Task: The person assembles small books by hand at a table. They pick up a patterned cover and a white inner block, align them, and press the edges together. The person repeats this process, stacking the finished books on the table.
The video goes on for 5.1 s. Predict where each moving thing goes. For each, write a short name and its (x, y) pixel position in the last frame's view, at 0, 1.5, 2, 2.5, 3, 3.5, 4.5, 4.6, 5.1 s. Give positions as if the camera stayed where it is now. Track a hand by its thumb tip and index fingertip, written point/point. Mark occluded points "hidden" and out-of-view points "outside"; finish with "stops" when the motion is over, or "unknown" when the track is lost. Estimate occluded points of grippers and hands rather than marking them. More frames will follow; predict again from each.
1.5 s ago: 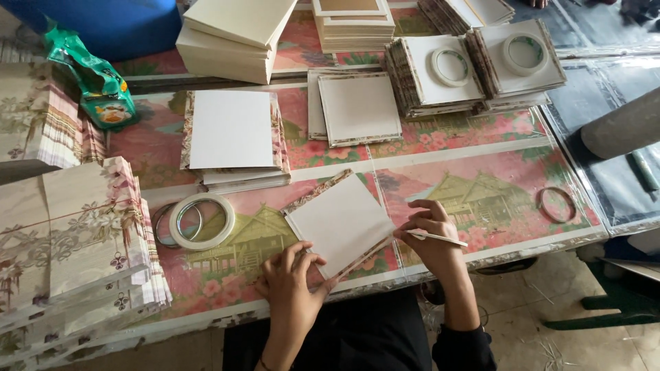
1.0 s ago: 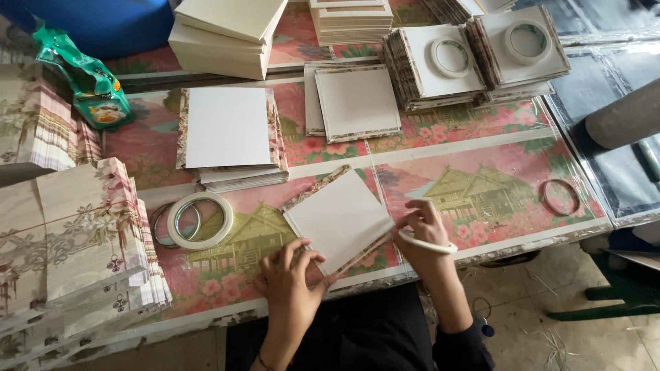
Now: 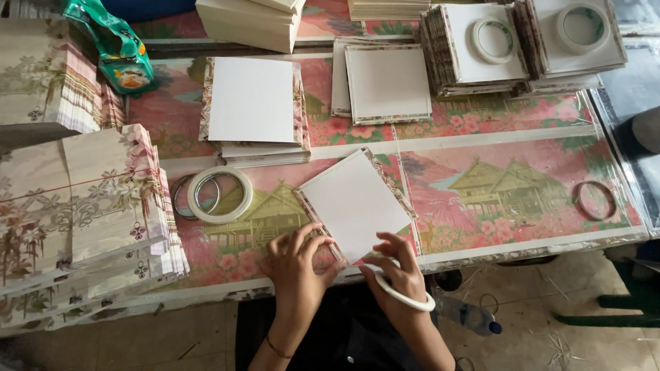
white card with floral border: (356, 206) (352, 207) (356, 229) (357, 228) (357, 210) (356, 211) (353, 211) (353, 211) (340, 210)
thin white tape roll: (402, 290) (432, 263) (402, 295) (398, 299) (380, 290) (395, 300) (455, 241) (450, 242) (422, 275)
left hand: (342, 263)/(331, 246) (314, 244)/(299, 229) (331, 257)/(313, 232) (304, 225)/(293, 209) (331, 257)/(325, 244) (334, 265)/(324, 243) (337, 270)/(325, 248) (336, 270)/(325, 248) (315, 252)/(298, 223)
right hand: (362, 266)/(364, 260) (402, 252)/(399, 250) (366, 290)/(364, 293) (359, 290)/(360, 292) (332, 284)/(339, 256) (352, 273)/(352, 265) (411, 229)/(417, 229) (410, 229)/(416, 228) (387, 252)/(392, 251)

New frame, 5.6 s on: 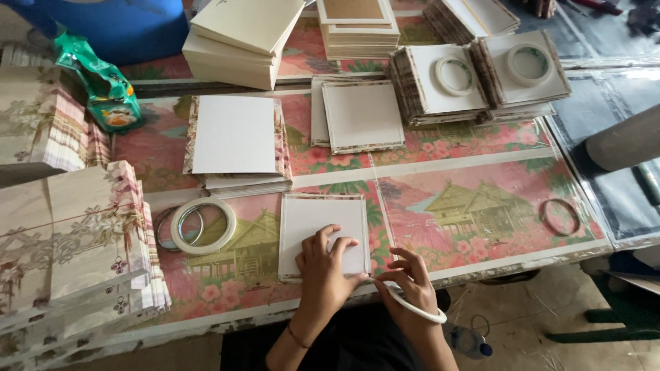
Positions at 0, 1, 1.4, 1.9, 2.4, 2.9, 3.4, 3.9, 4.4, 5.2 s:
white card with floral border: (324, 236) (368, 178) (359, 116) stops
white card with floral border: (235, 135) (235, 135) (235, 135) (260, 161) (331, 243) (333, 244) (332, 242) (333, 242) (350, 246) (332, 228)
thin white tape roll: (415, 305) (458, 228) (430, 197) (477, 293) (394, 306) (366, 312) (384, 307) (427, 278) (414, 311) (371, 325)
left hand: (366, 280)/(354, 247) (310, 290)/(306, 271) (275, 249)/(273, 235) (275, 204)/(276, 189) (310, 276)/(311, 270) (304, 294)/(304, 289) (310, 300)/(303, 291) (310, 300)/(302, 290) (338, 288)/(329, 272) (320, 291)/(316, 267)
right hand: (377, 282)/(378, 279) (421, 212)/(441, 193) (398, 176)/(418, 166) (442, 258)/(450, 248) (351, 282)/(350, 278) (319, 299)/(320, 299) (339, 289)/(341, 281) (387, 264)/(394, 264) (379, 298)/(381, 292) (328, 307)/(326, 298)

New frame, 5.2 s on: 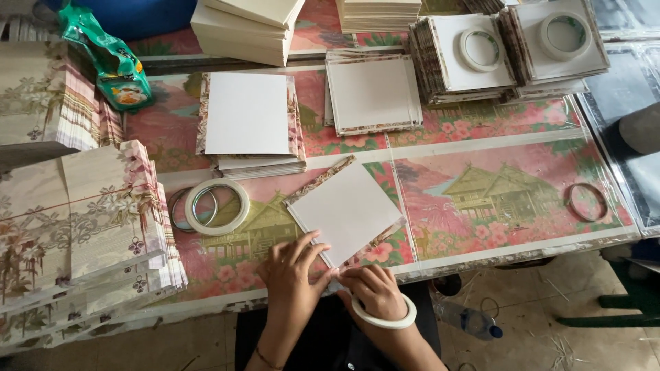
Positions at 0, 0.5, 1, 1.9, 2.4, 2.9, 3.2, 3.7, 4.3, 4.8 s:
white card with floral border: (345, 211) (352, 223) (351, 222) (351, 220) (353, 221) (353, 220) (351, 220) (351, 219) (355, 222) (355, 224)
left hand: (332, 274)/(329, 250) (330, 276)/(329, 251) (327, 282)/(325, 269) (335, 274)/(333, 273) (332, 278)/(335, 274) (324, 285)/(333, 285) (322, 287)/(330, 285) (332, 277)/(331, 277) stops
right hand: (340, 290)/(338, 281) (320, 318)/(330, 292) (345, 273)/(351, 272) (340, 282)/(343, 281) (336, 297)/(340, 293) (337, 291)/(341, 288) (337, 289)/(339, 287) (337, 286)/(341, 283) (331, 292)/(335, 290) (340, 280)/(345, 279)

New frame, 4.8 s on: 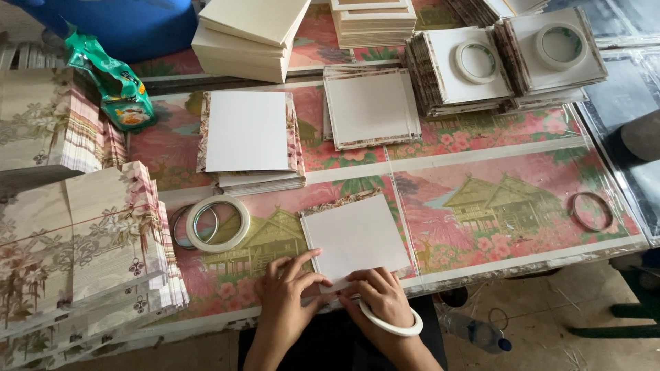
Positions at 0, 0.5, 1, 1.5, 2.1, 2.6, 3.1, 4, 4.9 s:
thin white tape roll: (390, 316) (389, 313) (392, 314) (385, 319) (386, 344) (395, 330) (391, 310) (398, 334) (407, 297)
left hand: (333, 298)/(330, 290) (332, 299)/(330, 289) (323, 299)/(329, 291) (322, 298)/(332, 292) (323, 282)/(327, 283) (328, 297)/(326, 281) (339, 301)/(328, 293) (324, 278)/(320, 275) (332, 299)/(328, 295)
right hand: (341, 296)/(346, 295) (341, 294)/(347, 292) (343, 294)/(349, 292) (339, 294)/(343, 294) (336, 324)/(339, 322) (348, 304)/(352, 303) (344, 294)/(352, 289) (346, 334)/(356, 332) (357, 286)/(372, 283)

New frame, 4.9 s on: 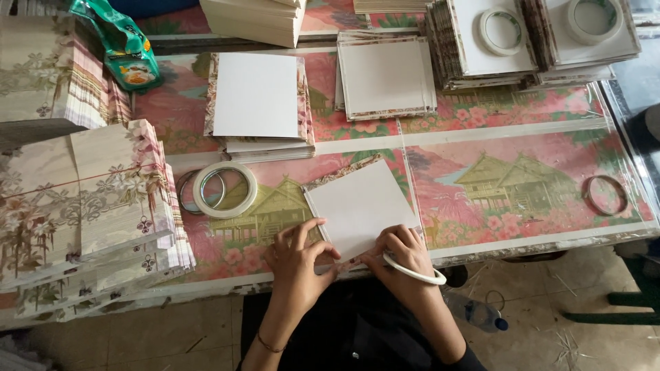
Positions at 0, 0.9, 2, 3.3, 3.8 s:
thin white tape roll: (414, 269) (469, 239) (435, 276) (401, 292) (398, 272)
left hand: (338, 268)/(334, 264) (346, 271)/(328, 255) (322, 241)/(308, 222) (340, 266)/(331, 240) (343, 266)/(331, 241)
right hand: (364, 257)/(379, 254) (423, 229)/(426, 226) (400, 268)/(402, 267) (359, 266)/(360, 264) (355, 257)/(359, 252)

